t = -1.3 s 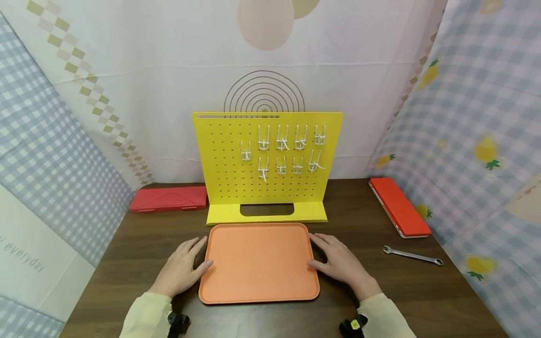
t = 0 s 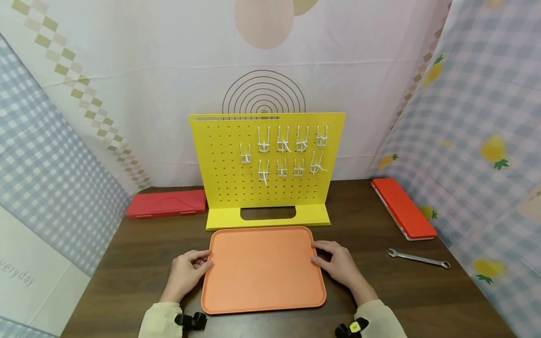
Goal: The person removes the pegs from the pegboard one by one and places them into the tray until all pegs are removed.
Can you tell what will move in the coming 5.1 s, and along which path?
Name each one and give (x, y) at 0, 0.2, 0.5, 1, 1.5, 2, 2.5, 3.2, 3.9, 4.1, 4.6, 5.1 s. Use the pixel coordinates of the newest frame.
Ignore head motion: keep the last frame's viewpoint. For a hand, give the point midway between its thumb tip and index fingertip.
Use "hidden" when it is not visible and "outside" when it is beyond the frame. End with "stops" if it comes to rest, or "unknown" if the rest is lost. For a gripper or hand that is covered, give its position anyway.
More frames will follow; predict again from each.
white wire peg hook: (316, 165) (316, 165) (316, 165) (316, 165) (316, 165) (316, 165) (316, 165) (317, 165) (317, 164) (318, 164) (321, 185) (306, 220)
right hand: (312, 251) (312, 250) (314, 250) (315, 251) (315, 251) (322, 209) (323, 169) (318, 165) (318, 165) (320, 166) (325, 187) (314, 219)

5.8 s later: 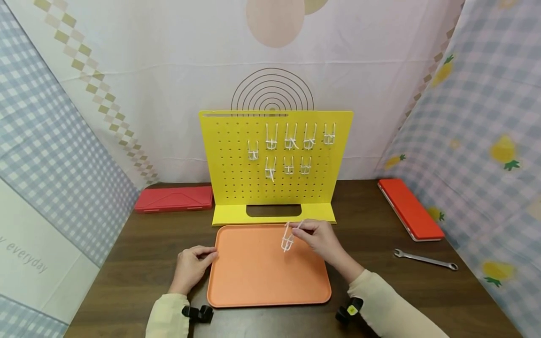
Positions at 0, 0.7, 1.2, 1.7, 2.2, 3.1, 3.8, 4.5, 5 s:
white wire peg hook: (288, 238) (252, 242) (243, 240) stops
right hand: (294, 234) (253, 230) (241, 230) (238, 229) (237, 230) (236, 232) (274, 211) (322, 168) (333, 138)

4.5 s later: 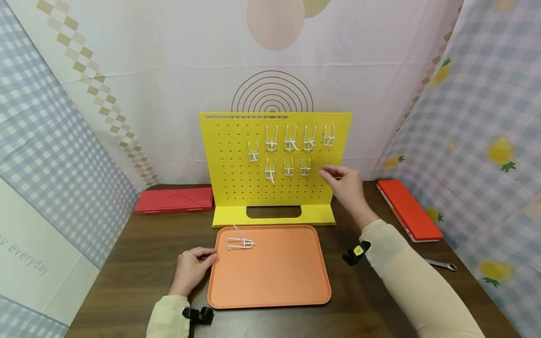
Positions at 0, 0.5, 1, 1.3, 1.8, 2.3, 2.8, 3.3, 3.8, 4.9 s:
white wire peg hook: (329, 138) (329, 138) (328, 137) (329, 137) (328, 136) (334, 144) (337, 179) (326, 219) (313, 229) (238, 258)
right hand: (322, 169) (333, 140) (331, 137) (331, 138) (332, 137) (339, 144) (346, 179) (335, 215) (323, 224) (240, 250)

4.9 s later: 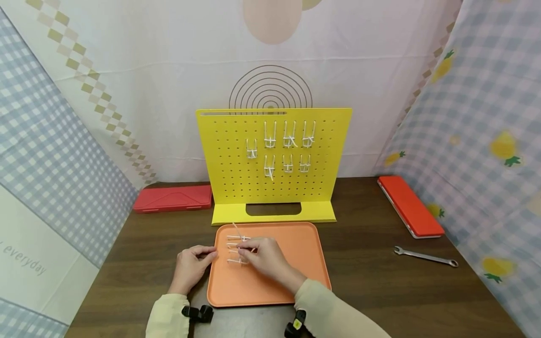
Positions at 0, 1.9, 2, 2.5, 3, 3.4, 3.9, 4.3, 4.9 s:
right hand: (240, 248) (238, 252) (238, 252) (238, 253) (238, 252) (245, 245) (250, 237) (292, 192) (317, 146)

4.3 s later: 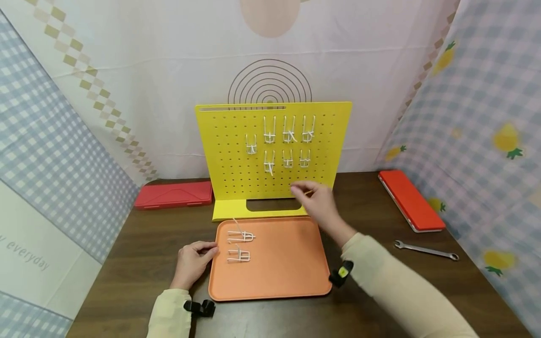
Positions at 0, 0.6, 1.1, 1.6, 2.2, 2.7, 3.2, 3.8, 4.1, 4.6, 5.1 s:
white wire peg hook: (308, 131) (308, 131) (308, 131) (308, 132) (309, 131) (310, 129) (313, 144) (293, 222) (265, 257) (240, 275) (237, 277)
right hand: (292, 188) (317, 142) (310, 135) (310, 136) (311, 133) (313, 132) (319, 146) (304, 218) (272, 248) (240, 266) (237, 270)

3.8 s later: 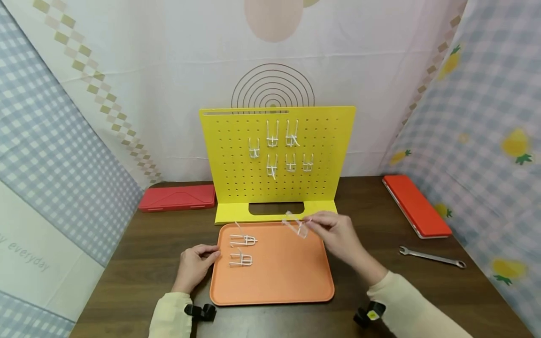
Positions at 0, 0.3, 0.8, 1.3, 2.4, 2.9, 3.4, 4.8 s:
white wire peg hook: (296, 225) (267, 261) (242, 278) (239, 281) (238, 281) (239, 281) stops
right hand: (306, 222) (274, 252) (242, 269) (239, 273) (240, 276) (240, 275) (240, 275) (310, 177)

